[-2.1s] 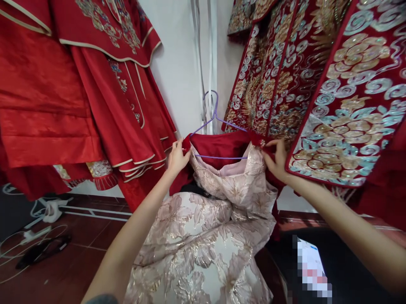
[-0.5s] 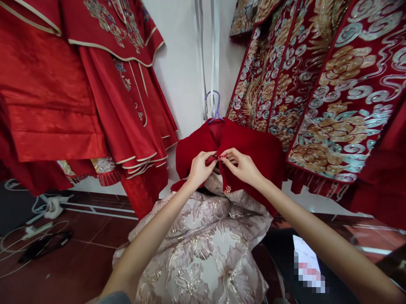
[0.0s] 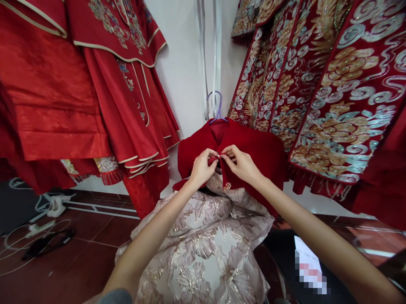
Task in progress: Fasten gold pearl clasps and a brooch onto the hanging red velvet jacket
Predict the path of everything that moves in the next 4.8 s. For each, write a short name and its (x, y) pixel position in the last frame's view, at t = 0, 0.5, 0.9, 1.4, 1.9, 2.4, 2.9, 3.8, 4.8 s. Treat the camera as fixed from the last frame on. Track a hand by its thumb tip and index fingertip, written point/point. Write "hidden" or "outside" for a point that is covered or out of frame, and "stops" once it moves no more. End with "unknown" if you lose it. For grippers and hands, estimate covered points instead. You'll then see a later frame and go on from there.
red velvet jacket with gold clasps: (236, 152) (236, 152) (236, 152) (234, 155) (235, 158) (235, 162) stops
left hand: (216, 161)/(218, 157) (220, 159)/(220, 158) (221, 159)/(223, 160) (218, 158)/(225, 160) (257, 203)/(257, 194) (282, 264)/(279, 259) (215, 188)/(217, 175) (208, 179)/(214, 170) (203, 174)/(201, 169)
right hand: (224, 157)/(223, 155) (224, 157)/(224, 153) (224, 159)/(228, 152) (229, 181)/(233, 170) (258, 170)/(256, 167) (250, 180)/(248, 180) (233, 184)/(233, 180) (236, 181)/(235, 174) (208, 172)/(206, 169)

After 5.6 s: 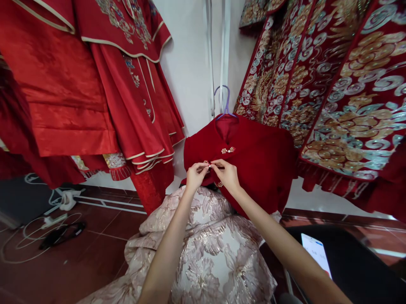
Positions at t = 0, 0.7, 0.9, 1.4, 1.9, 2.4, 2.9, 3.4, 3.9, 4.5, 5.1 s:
left hand: (208, 167)/(209, 165) (206, 186)/(205, 183) (205, 187)/(204, 184) (203, 189)/(202, 184) (203, 188)/(203, 187) (205, 187)/(204, 186) (203, 187)/(204, 186) (204, 188)/(206, 187) (208, 187)/(207, 185) (206, 187)/(207, 187) (208, 167)/(209, 168)
right hand: (213, 165)/(211, 164) (224, 191)/(223, 186) (219, 191)/(220, 189) (214, 191)/(214, 189) (210, 184)/(210, 183) (210, 184)/(209, 183) (210, 184)/(209, 183) (211, 185)/(210, 184) (220, 189)/(219, 185) (213, 192)/(212, 186) (221, 191)/(225, 188)

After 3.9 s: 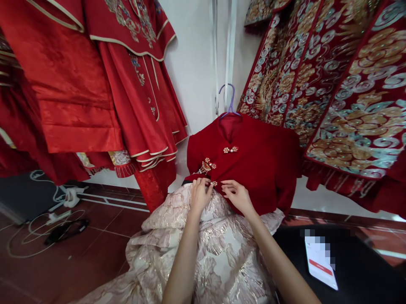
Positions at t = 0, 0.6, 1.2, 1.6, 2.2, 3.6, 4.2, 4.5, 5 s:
red velvet jacket with gold clasps: (242, 160) (241, 159) (242, 158) (242, 158) (242, 159) (239, 136) (236, 138) (292, 198) (292, 198)
pale pink floral brocade dress: (209, 245) (209, 245) (209, 245) (209, 245) (209, 245) (209, 245) (209, 245) (222, 222) (222, 224)
left hand: (212, 185)/(210, 183) (209, 184)/(210, 185) (212, 165)/(212, 165) (214, 165)/(213, 162) (225, 153)/(226, 152) unknown
right hand: (223, 186)/(222, 183) (216, 190)/(215, 184) (225, 188)/(229, 185) (227, 187)/(231, 184) (227, 190)/(239, 193) (240, 145)/(262, 134) (260, 119)/(271, 128) (270, 117)/(273, 136) (281, 134)/(280, 133)

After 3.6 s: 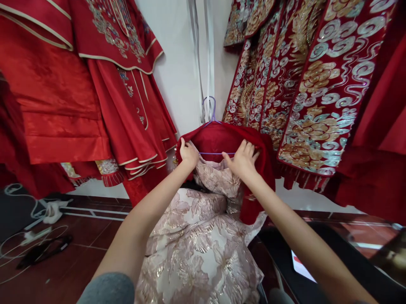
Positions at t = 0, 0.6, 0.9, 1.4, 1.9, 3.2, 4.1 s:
red velvet jacket with gold clasps: (223, 143) (221, 145) (271, 199) (271, 199) hidden hidden hidden
pale pink floral brocade dress: (203, 235) (203, 235) (202, 223) (204, 225) (203, 229) (203, 227) (205, 225)
right hand: (223, 151)/(242, 140) (240, 127)/(251, 135) (248, 126)/(253, 142) (259, 140)/(259, 140) unknown

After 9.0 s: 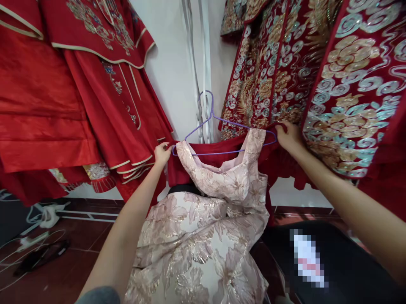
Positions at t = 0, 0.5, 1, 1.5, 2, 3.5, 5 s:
red velvet jacket with gold clasps: (219, 152) (217, 150) (225, 147) (228, 151) (227, 156) (230, 157) (226, 162)
left hand: (173, 146)/(171, 145) (180, 147)/(176, 146) (201, 147)/(199, 150) (204, 165)/(200, 156) (211, 158)/(210, 156) (211, 162)/(212, 164) (198, 173)/(198, 168)
right hand: (277, 124)/(272, 123) (269, 138)/(267, 132) (226, 165)/(224, 159) (218, 170)/(222, 167) (221, 159)/(220, 154) (216, 159)/(207, 152) (205, 186)/(203, 183)

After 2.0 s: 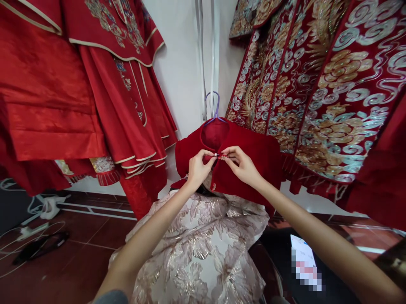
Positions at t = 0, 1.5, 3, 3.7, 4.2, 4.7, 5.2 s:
left hand: (215, 157)/(214, 156) (215, 162)/(216, 163) (202, 171)/(201, 166) (197, 175)/(194, 169) (198, 170)/(197, 168) (199, 170)/(198, 169) (192, 180)/(192, 187)
right hand: (225, 159)/(224, 154) (220, 158)/(212, 152) (208, 184)/(206, 181) (202, 168)/(199, 166) (199, 167)/(197, 166) (201, 168)/(198, 167) (223, 188)/(218, 186)

